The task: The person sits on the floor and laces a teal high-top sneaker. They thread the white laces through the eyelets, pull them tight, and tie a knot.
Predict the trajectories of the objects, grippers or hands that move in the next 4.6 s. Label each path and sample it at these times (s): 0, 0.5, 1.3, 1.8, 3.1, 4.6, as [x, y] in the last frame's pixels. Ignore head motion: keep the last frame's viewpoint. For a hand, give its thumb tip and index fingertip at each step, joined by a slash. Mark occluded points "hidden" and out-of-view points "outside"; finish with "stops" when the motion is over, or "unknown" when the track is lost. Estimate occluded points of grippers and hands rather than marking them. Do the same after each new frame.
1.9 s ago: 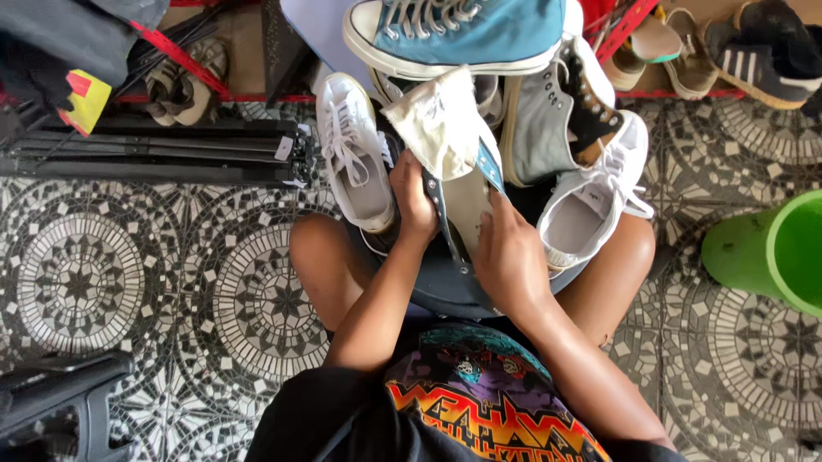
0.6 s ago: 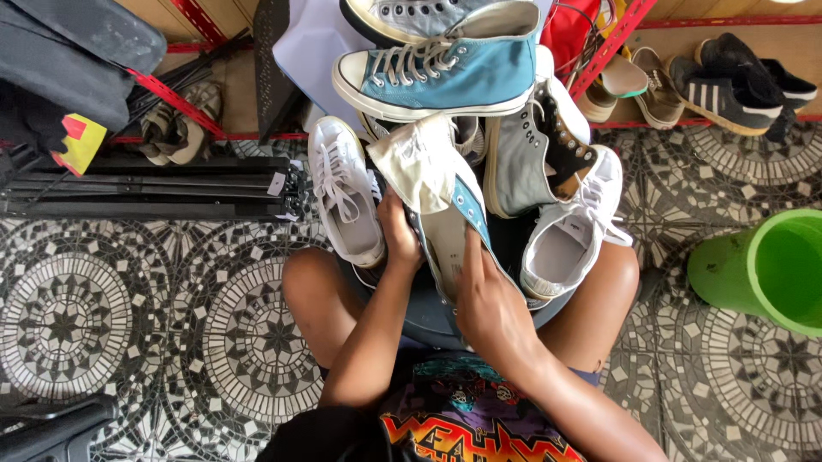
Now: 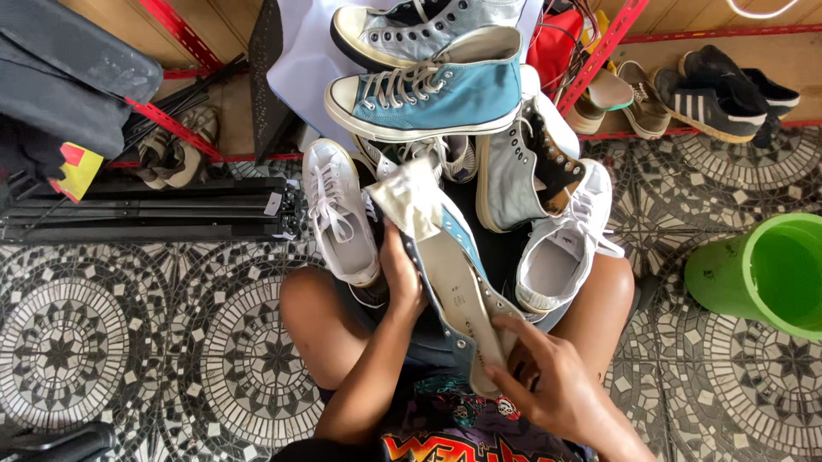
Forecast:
unlaced teal high-top sneaker: [450, 269] [440, 283] [452, 246] [451, 242] [447, 231] [444, 232]
beige insole: [459, 298] [445, 305] [457, 269] [459, 268] [446, 248] [441, 262]
left hand: [388, 221]/[409, 214] [400, 231]/[396, 210] [457, 231]/[413, 178] [455, 327]/[433, 257] [456, 336]/[456, 355] [439, 336]/[460, 337]
right hand: [489, 372]/[489, 322] [456, 382]/[463, 340] [461, 340]/[475, 298] [457, 352]/[487, 293] [446, 336]/[440, 295] [444, 295]/[441, 269]

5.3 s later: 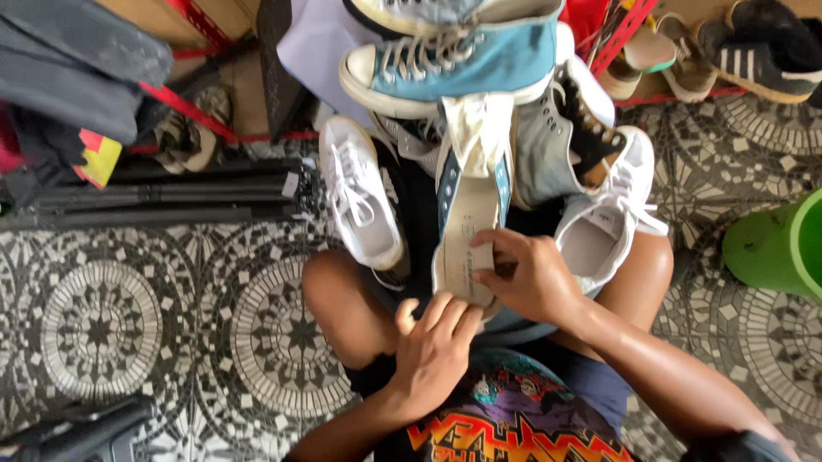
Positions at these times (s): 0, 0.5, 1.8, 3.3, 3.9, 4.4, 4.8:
unlaced teal high-top sneaker: [471, 212] [472, 205] [475, 211] [474, 193] [475, 203] [480, 227] [481, 270]
beige insole: [469, 241] [467, 239] [471, 241] [483, 195] [480, 209] [477, 291] [477, 291]
left hand: [475, 317]/[478, 316] [466, 322]/[493, 319] [483, 317]/[505, 313] [486, 327]/[500, 330] [519, 336]/[515, 338] [449, 249]/[446, 216] [450, 295]/[452, 266]
right hand: [479, 274]/[474, 249] [479, 269]/[468, 238] [487, 247]/[484, 206] [468, 218]/[463, 197] [471, 242]/[466, 231] [514, 252]/[517, 234] [517, 305]/[516, 286]

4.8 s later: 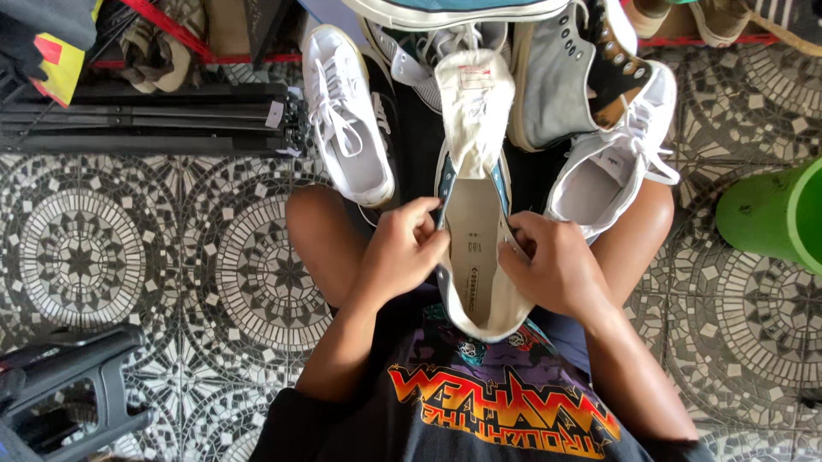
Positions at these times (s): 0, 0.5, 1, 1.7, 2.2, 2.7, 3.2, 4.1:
unlaced teal high-top sneaker: [475, 212] [470, 202] [470, 199] [466, 196] [466, 198] [468, 196] [469, 193] [470, 189]
left hand: [440, 236]/[444, 206] [441, 217]/[441, 189] [456, 228]/[441, 181] [436, 212]/[437, 182] [433, 210]/[438, 186] [449, 219]/[464, 202] [472, 262]/[443, 263] [469, 256]/[452, 244]
right hand: [509, 250]/[511, 231] [500, 228]/[505, 211] [475, 126]/[508, 68] [477, 251]/[451, 230] [478, 264]/[471, 257] [480, 269]/[472, 267] [478, 270]/[471, 275] [486, 246]/[474, 245]

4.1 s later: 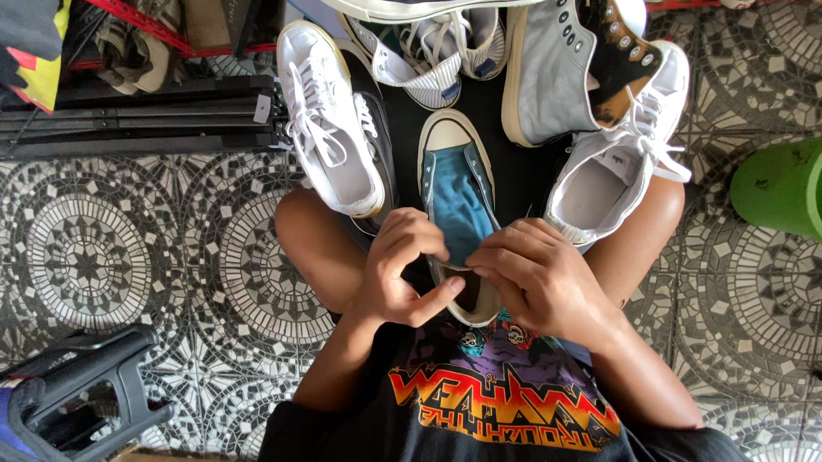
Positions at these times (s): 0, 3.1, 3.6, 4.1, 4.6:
unlaced teal high-top sneaker: [460, 212] [455, 233] stops
laced teal high-top sneaker: [430, 5] outside outside outside outside
loose white shoelace: hidden hidden [178, 221] [174, 381] [160, 392]
left hand: [463, 278]/[444, 264] outside [241, 261]/[224, 350] outside outside/[192, 407]
right hand: [481, 266]/[469, 264] outside unknown

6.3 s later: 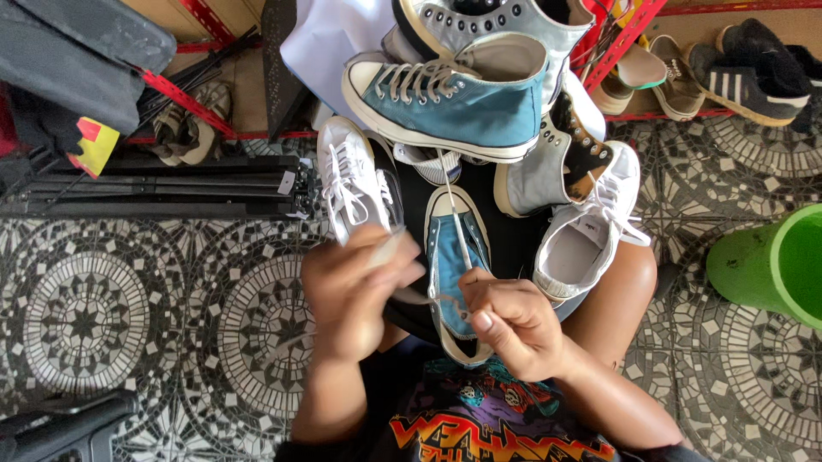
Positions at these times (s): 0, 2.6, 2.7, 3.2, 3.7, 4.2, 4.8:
loose white shoelace: [417, 293] [367, 351] [373, 285] [475, 190] [452, 207] [485, 252] [448, 205]
left hand: [376, 278]/[402, 263] [311, 362]/[257, 339] [279, 314]/[297, 292] [478, 150]/[477, 141] [394, 201]/[407, 164] [472, 243]/[472, 252] [389, 212]/[398, 231]
right hand: [477, 318]/[490, 338] [454, 323]/[451, 335] [469, 300]/[478, 318] [569, 260]/[554, 262] [614, 226]/[604, 222] [525, 245]/[521, 259] [583, 215]/[580, 201]

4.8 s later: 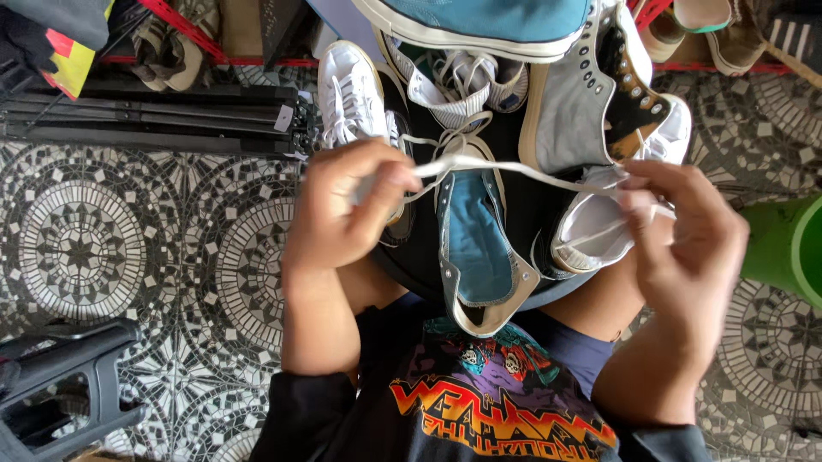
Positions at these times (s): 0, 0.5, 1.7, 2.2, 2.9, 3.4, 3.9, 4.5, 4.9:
loose white shoelace: [475, 163] [510, 157] [552, 168] [539, 188] [492, 89] [483, 94] [478, 138] [476, 136] [471, 134]
left hand: [408, 169]/[415, 190] [415, 172]/[415, 202] [543, 177]/[561, 149] [542, 208]/[538, 189] [335, 1]/[356, 31] outside/[362, 14] [480, 190]/[478, 189] [485, 200]/[480, 187] [488, 194]/[483, 186]
right hand: [633, 186]/[631, 167] [794, 141]/[781, 151] [586, 164]/[564, 201] [570, 165]/[548, 202] [685, 196]/[664, 231] [661, 225]/[638, 233] [506, 172]/[507, 167] [511, 176]/[510, 178] [510, 179]/[510, 177]

